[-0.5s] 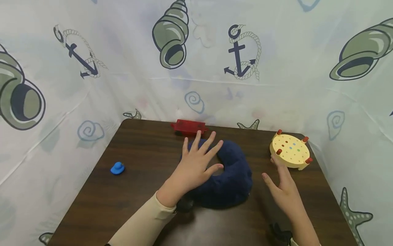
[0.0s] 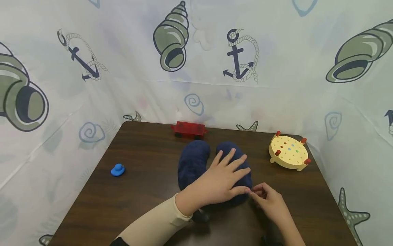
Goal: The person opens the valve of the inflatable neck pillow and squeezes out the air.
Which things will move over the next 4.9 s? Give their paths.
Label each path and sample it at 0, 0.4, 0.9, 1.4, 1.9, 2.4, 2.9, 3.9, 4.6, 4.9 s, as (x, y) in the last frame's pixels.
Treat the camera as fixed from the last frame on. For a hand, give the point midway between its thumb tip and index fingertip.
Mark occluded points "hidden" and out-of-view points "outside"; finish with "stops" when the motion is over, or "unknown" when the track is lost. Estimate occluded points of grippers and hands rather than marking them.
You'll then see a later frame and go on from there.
navy inflatable neck pillow: (215, 178) (214, 179) (215, 182) (216, 180) (217, 179) (217, 177) (218, 175) (218, 172) stops
left hand: (245, 179) (245, 196) (248, 194) (251, 188) (248, 182) (247, 177) (252, 176) (249, 166) (247, 183) (244, 181)
right hand: (245, 190) (243, 198) (249, 192) (252, 185) (250, 187) (248, 187) (249, 185) (240, 192) (247, 188) (246, 187)

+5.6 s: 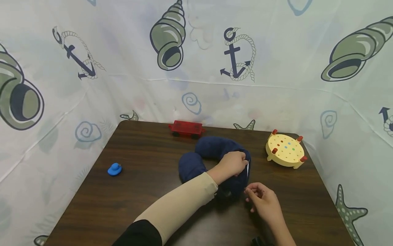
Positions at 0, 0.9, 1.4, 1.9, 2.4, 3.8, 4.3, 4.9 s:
left hand: (240, 164) (239, 166) (234, 158) (231, 157) (234, 168) (228, 175) stops
right hand: (241, 188) (239, 190) (230, 198) (227, 199) (239, 189) (237, 179) stops

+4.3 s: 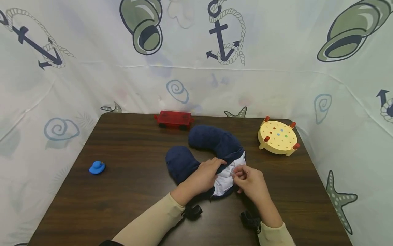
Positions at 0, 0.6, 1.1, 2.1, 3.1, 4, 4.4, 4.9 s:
left hand: (217, 169) (216, 169) (217, 174) (198, 169) (204, 176) (194, 163) stops
right hand: (228, 175) (230, 173) (229, 172) (216, 178) (208, 177) (209, 159) stops

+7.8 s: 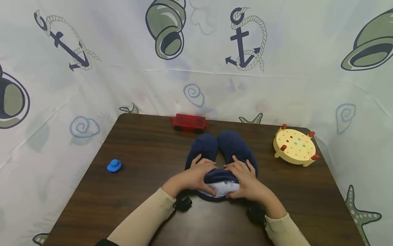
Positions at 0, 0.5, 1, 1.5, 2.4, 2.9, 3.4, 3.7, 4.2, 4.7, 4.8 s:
left hand: (213, 183) (213, 180) (212, 171) (211, 171) (208, 167) (215, 184) (215, 182) (214, 178) (215, 187) (215, 180) (214, 180)
right hand: (219, 183) (220, 182) (222, 175) (218, 175) (220, 177) (219, 185) (217, 182) (219, 181) (216, 185) stops

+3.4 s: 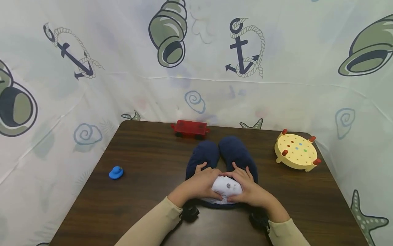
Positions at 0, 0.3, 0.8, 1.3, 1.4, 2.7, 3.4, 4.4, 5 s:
left hand: (217, 187) (216, 183) (217, 193) (217, 186) (216, 186) (205, 163) (210, 173) (215, 189) (216, 188)
right hand: (219, 187) (221, 187) (219, 190) (218, 187) (218, 188) (226, 169) (227, 180) (219, 187) (217, 187)

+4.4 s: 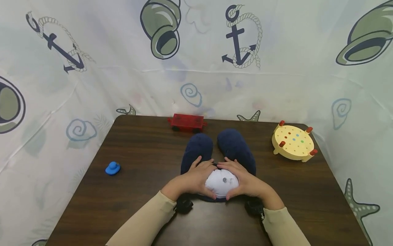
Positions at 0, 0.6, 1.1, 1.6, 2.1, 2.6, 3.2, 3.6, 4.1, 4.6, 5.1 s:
left hand: (213, 183) (214, 181) (212, 179) (199, 157) (199, 156) (199, 154) (199, 154) (199, 155) (210, 183) (206, 170) (210, 181)
right hand: (217, 181) (215, 181) (218, 178) (224, 158) (223, 157) (221, 155) (222, 155) (227, 156) (223, 180) (215, 182) (212, 181)

